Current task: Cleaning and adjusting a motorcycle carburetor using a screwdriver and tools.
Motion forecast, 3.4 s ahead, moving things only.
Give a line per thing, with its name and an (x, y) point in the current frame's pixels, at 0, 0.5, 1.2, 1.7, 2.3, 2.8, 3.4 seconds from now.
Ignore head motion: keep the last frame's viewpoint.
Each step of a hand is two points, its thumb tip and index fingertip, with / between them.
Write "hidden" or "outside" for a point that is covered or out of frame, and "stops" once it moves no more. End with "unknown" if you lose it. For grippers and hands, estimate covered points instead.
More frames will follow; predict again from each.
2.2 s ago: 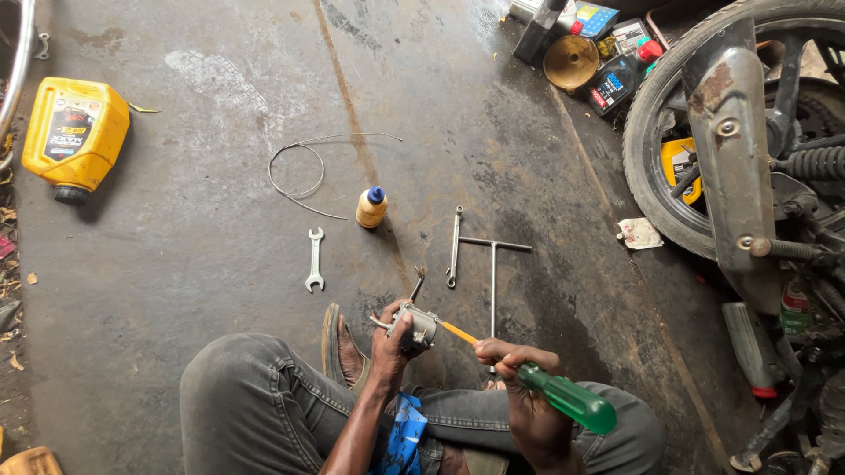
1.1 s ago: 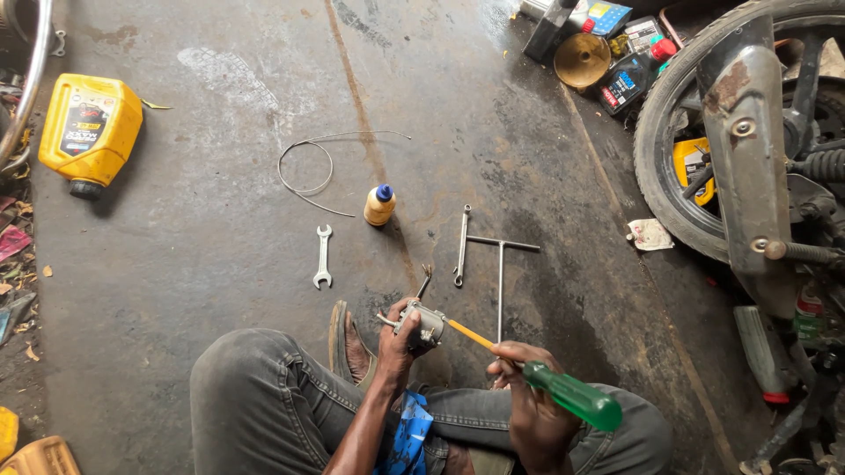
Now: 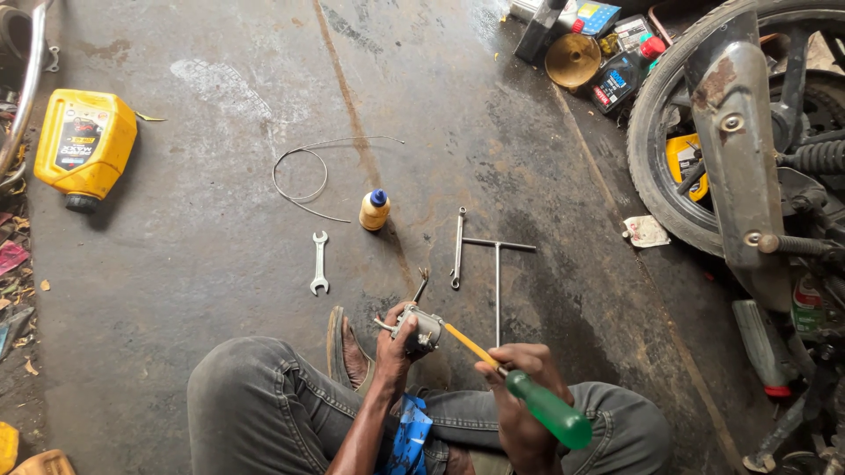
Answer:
green-handled screwdriver with yellow shaft: (508, 376) (526, 394) (459, 330) (458, 333) (462, 324) (496, 288) (469, 284)
small metal screw: hidden hidden hidden hidden hidden (472, 285) (451, 281)
right hand: (481, 366)/(490, 358) (481, 360)/(484, 343) (430, 313)/(445, 319) (434, 317)/(442, 324) (433, 318)/(447, 324) (471, 285)/(476, 292) (453, 277)/(455, 282)

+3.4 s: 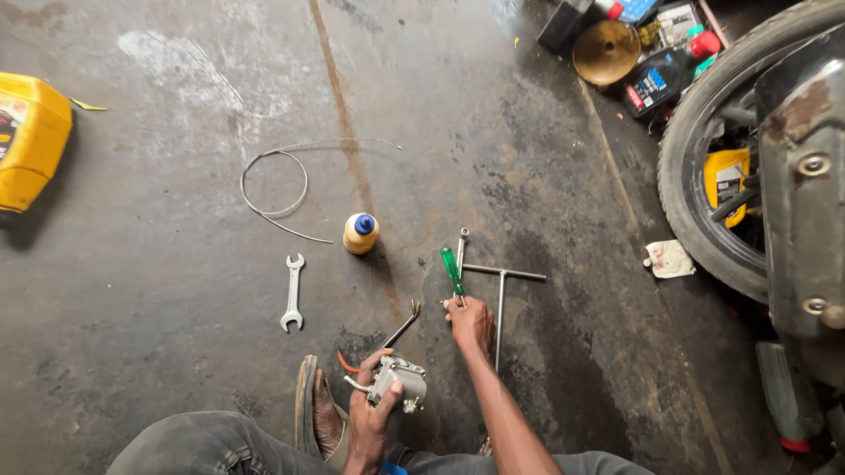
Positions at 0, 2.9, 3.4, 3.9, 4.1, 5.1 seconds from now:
silver metal carburetor: (400, 383) (368, 364) (391, 380) (402, 382) (417, 406) (425, 397)
green-handled screwdriver with yellow shaft: (466, 311) hidden hidden hidden outside outside
small metal screw: (446, 305) (472, 327) stops
left hand: (398, 383)/(389, 353) (356, 348)/(362, 330) (377, 366)/(382, 344) (388, 380)/(393, 360) (399, 395)/(404, 365) (416, 392)/(420, 362)

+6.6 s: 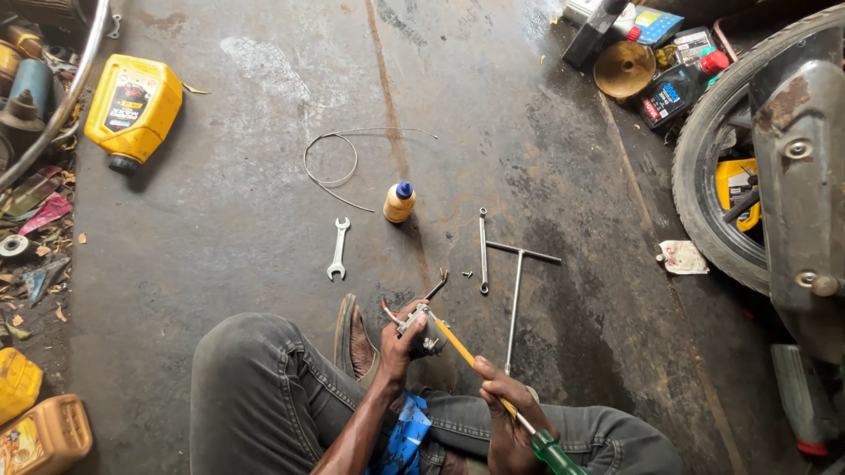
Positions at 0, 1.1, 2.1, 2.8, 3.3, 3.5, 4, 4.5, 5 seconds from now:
green-handled screwdriver with yellow shaft: (502, 400) (494, 402) (477, 383) (479, 379) (479, 381) (478, 373) (478, 374) (483, 379) (497, 384)
right hand: (484, 391)/(486, 382) (474, 388)/(477, 379) (467, 373)/(482, 370) (467, 378)/(481, 369) (465, 372)/(475, 366) (460, 379)/(468, 367) (457, 375)/(466, 365) (464, 369)/(476, 357) (484, 375)/(484, 361)

